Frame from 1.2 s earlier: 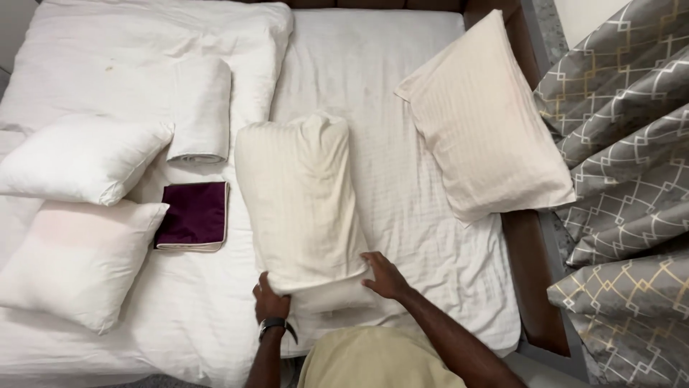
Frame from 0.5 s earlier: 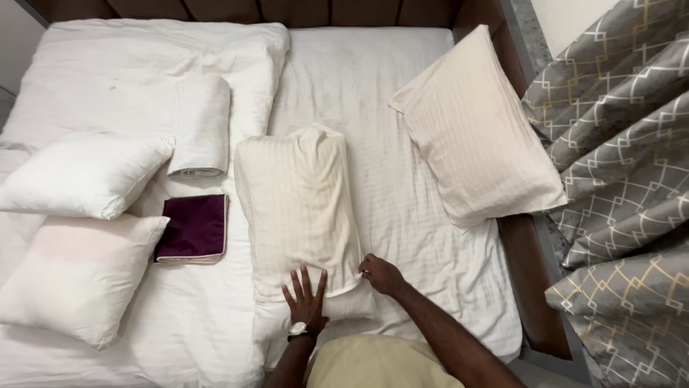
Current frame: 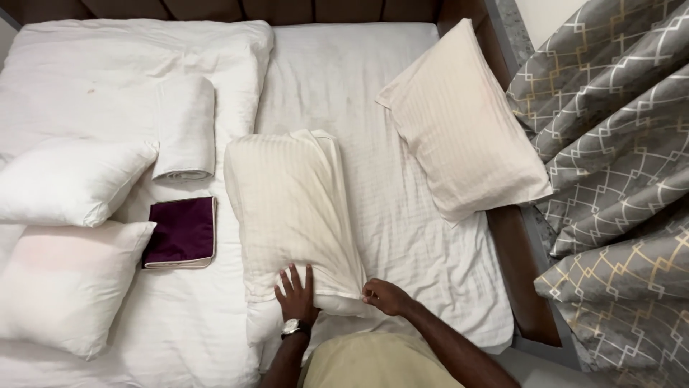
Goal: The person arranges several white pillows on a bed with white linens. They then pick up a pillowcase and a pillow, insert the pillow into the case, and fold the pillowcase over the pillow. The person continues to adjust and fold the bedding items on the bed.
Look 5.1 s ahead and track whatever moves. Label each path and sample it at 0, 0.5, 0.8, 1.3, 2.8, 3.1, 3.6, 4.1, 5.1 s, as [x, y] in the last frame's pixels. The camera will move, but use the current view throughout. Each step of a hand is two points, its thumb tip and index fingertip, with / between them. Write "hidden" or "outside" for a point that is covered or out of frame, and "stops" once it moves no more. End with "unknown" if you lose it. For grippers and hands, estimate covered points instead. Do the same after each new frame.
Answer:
pillow in cream pillowcase: [293, 221] [294, 224] [297, 226] [303, 212] [354, 161] [350, 175] [321, 191] [318, 179] [316, 149]
left hand: [308, 301]/[306, 260] [266, 322]/[266, 319] [279, 328]/[266, 304] [303, 292]/[277, 271] [316, 238]/[319, 226] [310, 273]/[316, 270] [303, 300]/[312, 297] [339, 270]/[332, 235] [330, 218]/[325, 207]
right hand: [361, 300]/[365, 297] [355, 299]/[354, 272] [353, 304]/[363, 264] [370, 249]/[363, 252] [366, 230]/[369, 232] [365, 266]/[366, 267] [383, 264]/[389, 239] [380, 211]/[376, 204] [364, 201]/[362, 196]

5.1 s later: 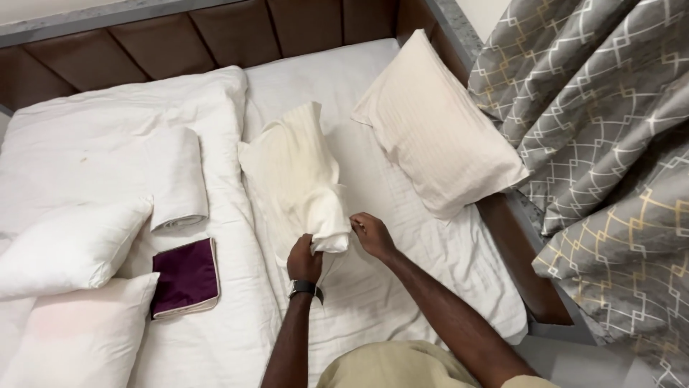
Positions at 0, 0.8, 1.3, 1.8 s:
pillow in cream pillowcase: [295, 183] [295, 190] [311, 196] [329, 217]
left hand: [321, 249]/[313, 238] [335, 250]/[328, 242] [332, 273]/[325, 260] [303, 326]/[301, 312]
right hand: [352, 225]/[350, 220] [345, 227]/[345, 225] [369, 282]/[374, 281] [402, 290]/[403, 281]

